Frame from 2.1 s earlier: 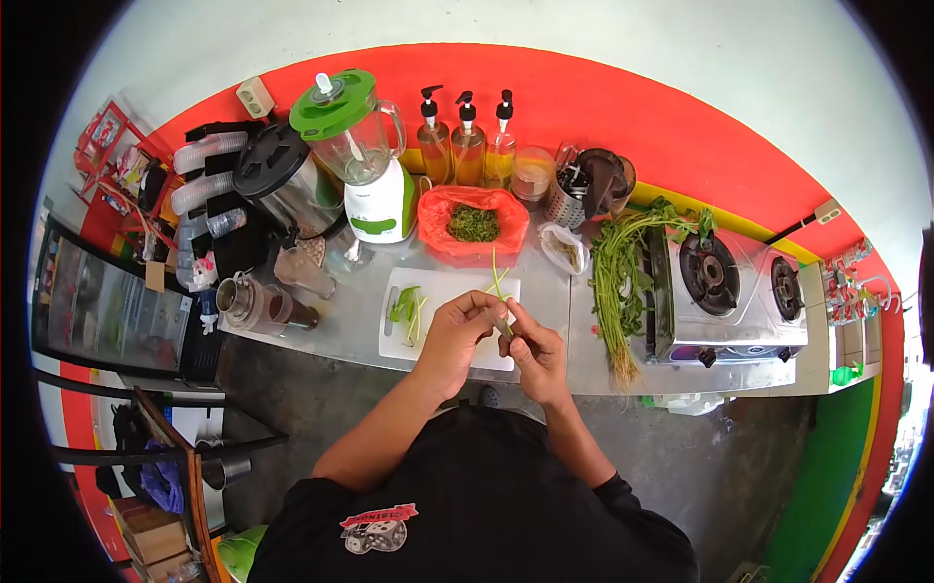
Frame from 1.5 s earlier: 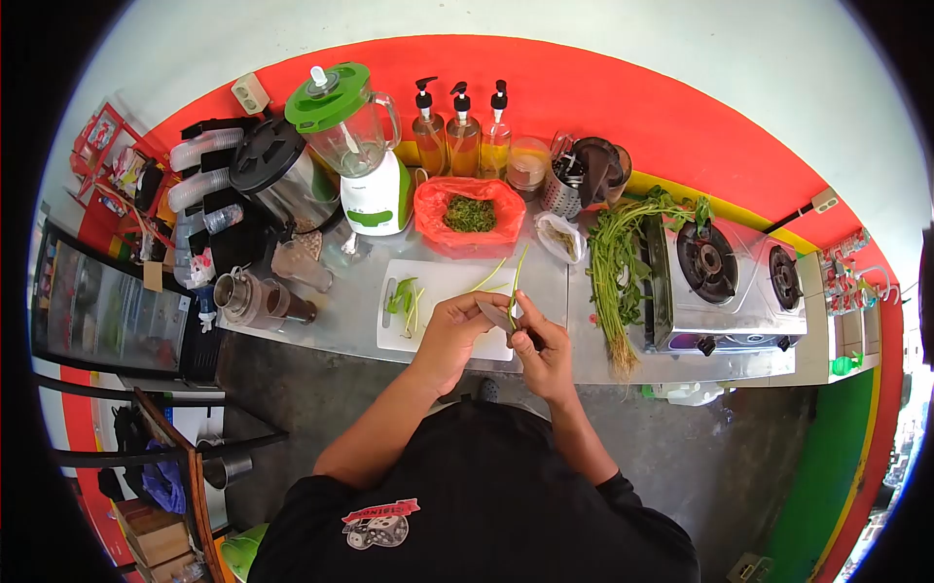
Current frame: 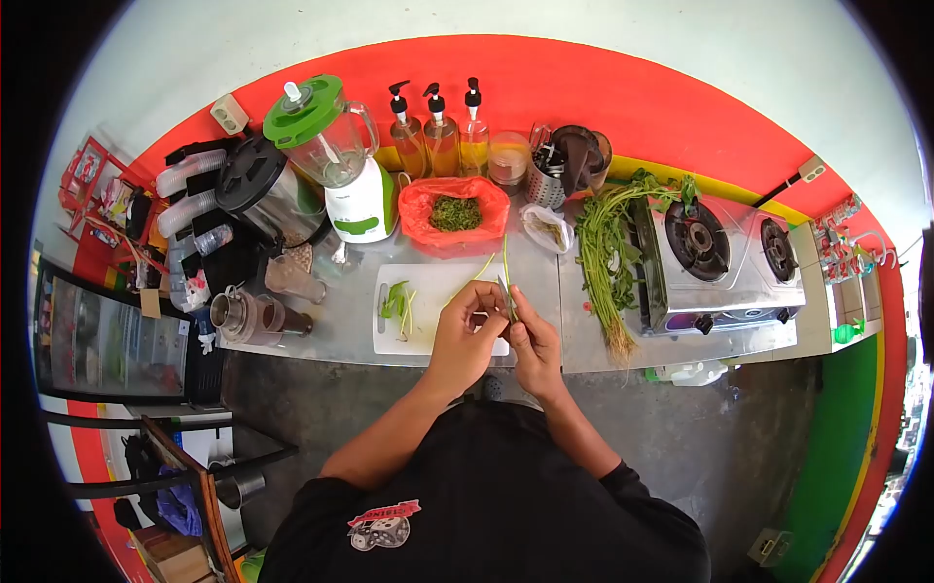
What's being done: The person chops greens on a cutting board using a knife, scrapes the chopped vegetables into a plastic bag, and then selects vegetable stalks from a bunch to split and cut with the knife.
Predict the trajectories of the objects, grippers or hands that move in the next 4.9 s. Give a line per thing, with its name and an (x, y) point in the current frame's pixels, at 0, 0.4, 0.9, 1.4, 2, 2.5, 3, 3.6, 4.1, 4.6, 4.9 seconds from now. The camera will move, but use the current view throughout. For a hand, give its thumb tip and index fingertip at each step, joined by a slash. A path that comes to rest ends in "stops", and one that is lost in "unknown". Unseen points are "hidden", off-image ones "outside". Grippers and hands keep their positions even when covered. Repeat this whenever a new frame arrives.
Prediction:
small kitchen knife: (509, 306) (507, 303) (509, 304) (515, 298) (500, 293) (490, 299) (503, 310) (544, 314) (491, 303) (480, 319) (482, 318)
thin green vegetable stalk: (506, 273) (514, 274) (510, 274) (516, 319) (492, 308) (406, 305) hidden hidden hidden hidden hidden
long green vegetable stalk: (479, 273) (479, 273) (479, 273) (479, 273) (479, 273) (479, 273) (479, 273) (473, 272) (457, 247) (445, 259) (446, 262)
left hand: (507, 313)/(506, 301) (506, 312)/(506, 301) (507, 305)/(506, 298) (515, 311)/(514, 307) (492, 320)/(491, 308) (415, 317)/(412, 316) (441, 307)/(436, 304) (458, 285)/(454, 283) (461, 275)/(463, 267) (460, 290)/(463, 278) (465, 290)/(469, 280)
right hand: (511, 323)/(511, 288) (508, 323)/(513, 287) (509, 324)/(509, 286) (517, 317)/(516, 285) (504, 312)/(502, 286) (498, 316)/(491, 305) (509, 314)/(502, 305) (548, 316)/(540, 307) (502, 321)/(495, 297) (494, 340)/(488, 303) (497, 339)/(490, 303)

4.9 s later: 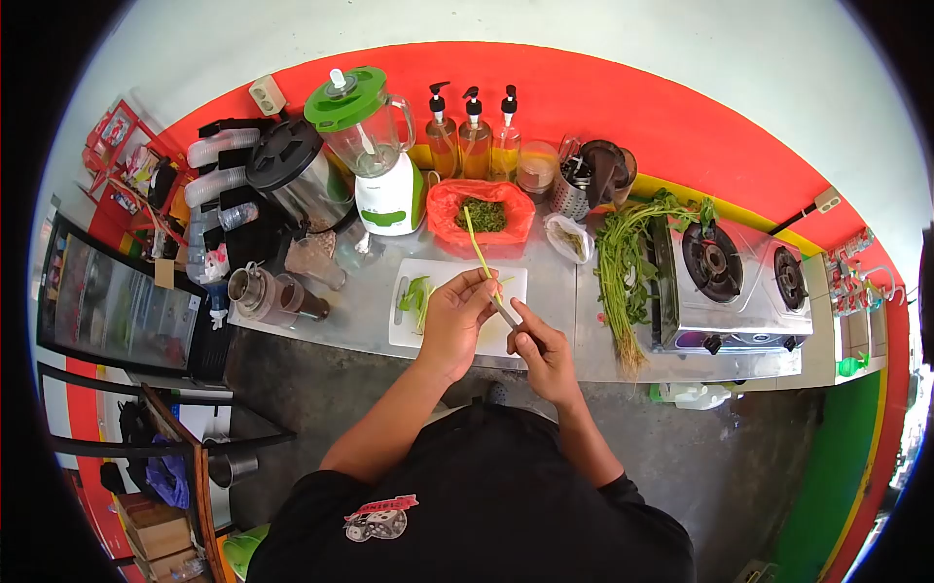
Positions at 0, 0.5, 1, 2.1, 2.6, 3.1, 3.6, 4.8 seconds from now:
small kitchen knife: (505, 313) (512, 309) (516, 310) (523, 301) (523, 293) (534, 292) (537, 293) (543, 293)
long green vegetable stalk: (479, 254) (480, 258) (491, 252) (542, 251) (531, 250) (554, 259) (553, 262) (549, 277)
left hand: (492, 284)/(496, 276) (501, 292)/(504, 286) (506, 286)/(507, 278) (515, 298)/(521, 295) (523, 298)/(523, 289) (532, 309)/(538, 281) (531, 320)/(537, 288) (539, 322)/(542, 292)
right hand: (517, 335)/(514, 300) (518, 333)/(517, 295) (525, 331)/(524, 293) (525, 322)/(527, 290) (524, 318)/(526, 288) (535, 313)/(543, 280) (537, 311)/(543, 278) (541, 311)/(552, 273)

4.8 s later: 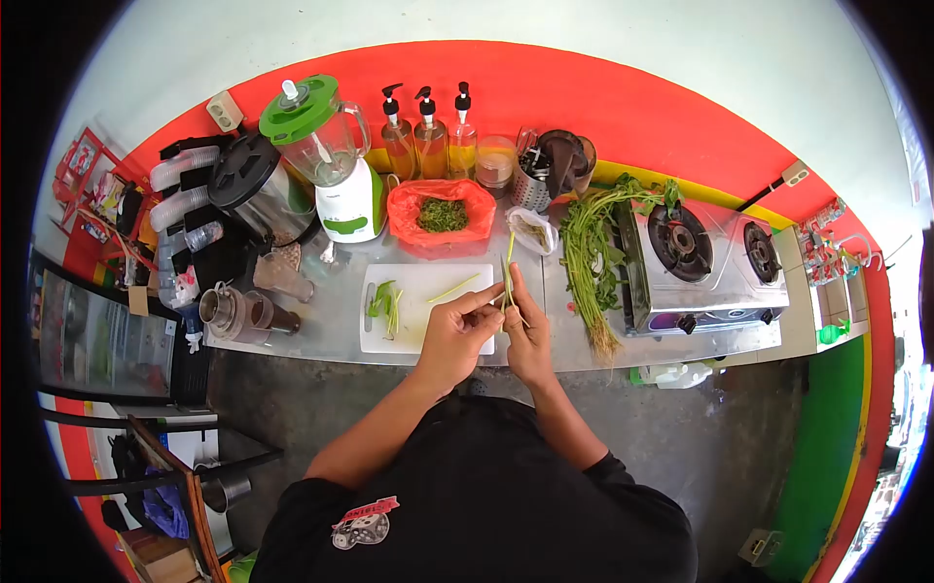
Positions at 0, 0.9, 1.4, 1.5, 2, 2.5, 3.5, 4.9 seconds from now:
long green vegetable stalk: (509, 273) (508, 282) (511, 271) (510, 278) (518, 287) (516, 285) (505, 303) (518, 315)
left hand: (503, 318)/(504, 287) (505, 305)/(505, 284) (506, 307)/(507, 286) (505, 301)/(506, 280) (514, 307)/(512, 276) (507, 318)/(511, 279) (500, 297)/(502, 276) (505, 316)/(511, 294)
right hand: (505, 307)/(514, 267) (506, 319)/(512, 279) (508, 317)/(516, 278) (510, 315)/(515, 277) (518, 308)/(523, 275) (511, 306)/(512, 274) (501, 319)/(506, 276) (516, 323)/(519, 283)

